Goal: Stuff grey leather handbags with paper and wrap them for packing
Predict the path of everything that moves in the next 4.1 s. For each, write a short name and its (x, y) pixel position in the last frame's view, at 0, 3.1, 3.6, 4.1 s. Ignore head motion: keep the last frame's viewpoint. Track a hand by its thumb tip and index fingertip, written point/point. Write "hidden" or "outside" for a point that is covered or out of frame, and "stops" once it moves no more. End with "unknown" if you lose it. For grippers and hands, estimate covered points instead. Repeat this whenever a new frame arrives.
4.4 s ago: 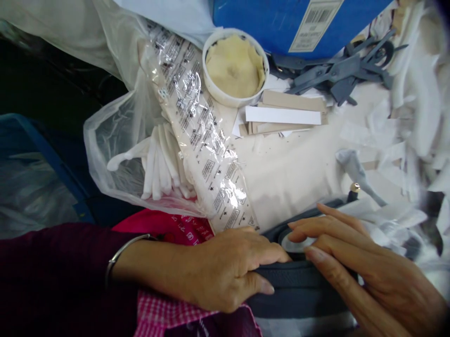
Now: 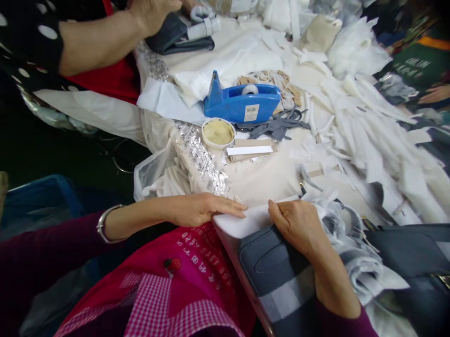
small grey handbag with wrapped band: (278, 276) hidden (415, 78) (398, 81)

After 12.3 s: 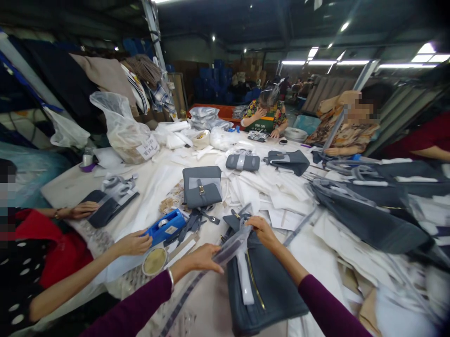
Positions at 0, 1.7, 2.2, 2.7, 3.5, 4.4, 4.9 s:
grey backpack with gold zipper: (264, 281) hidden (237, 282) (237, 282) (237, 282) (239, 273) (236, 267)
grey strap in plastic sleeve: (233, 243) hidden outside (318, 321) (216, 222) (228, 208) (215, 211)
right hand: (252, 230)/(244, 230) (249, 299)/(245, 279) (226, 304)/(226, 294) (308, 290)/(314, 294) (210, 227)/(210, 225) (261, 275)/(277, 260) unknown

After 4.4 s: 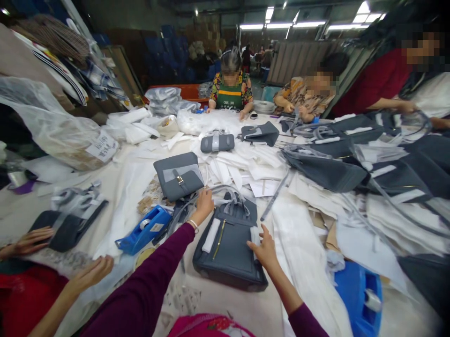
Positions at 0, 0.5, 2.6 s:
grey backpack with gold zipper: (230, 246) (227, 242) (227, 235)
grey strap in plastic sleeve: (207, 192) (194, 198) (194, 198)
left hand: (212, 203)/(212, 195) (213, 226)/(212, 210) (262, 258)/(270, 257)

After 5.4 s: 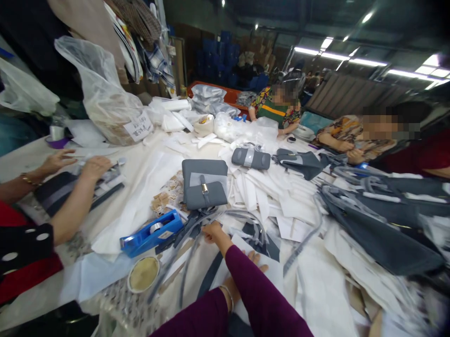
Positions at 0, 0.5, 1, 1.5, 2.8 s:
grey backpack with gold zipper: (239, 281) (243, 302) outside stops
grey strap in plastic sleeve: hidden (242, 222) outside outside outside
white paper sheet: (253, 267) (249, 278) outside stops
left hand: (262, 284)/(267, 270) (265, 287)/(269, 269) outside outside outside

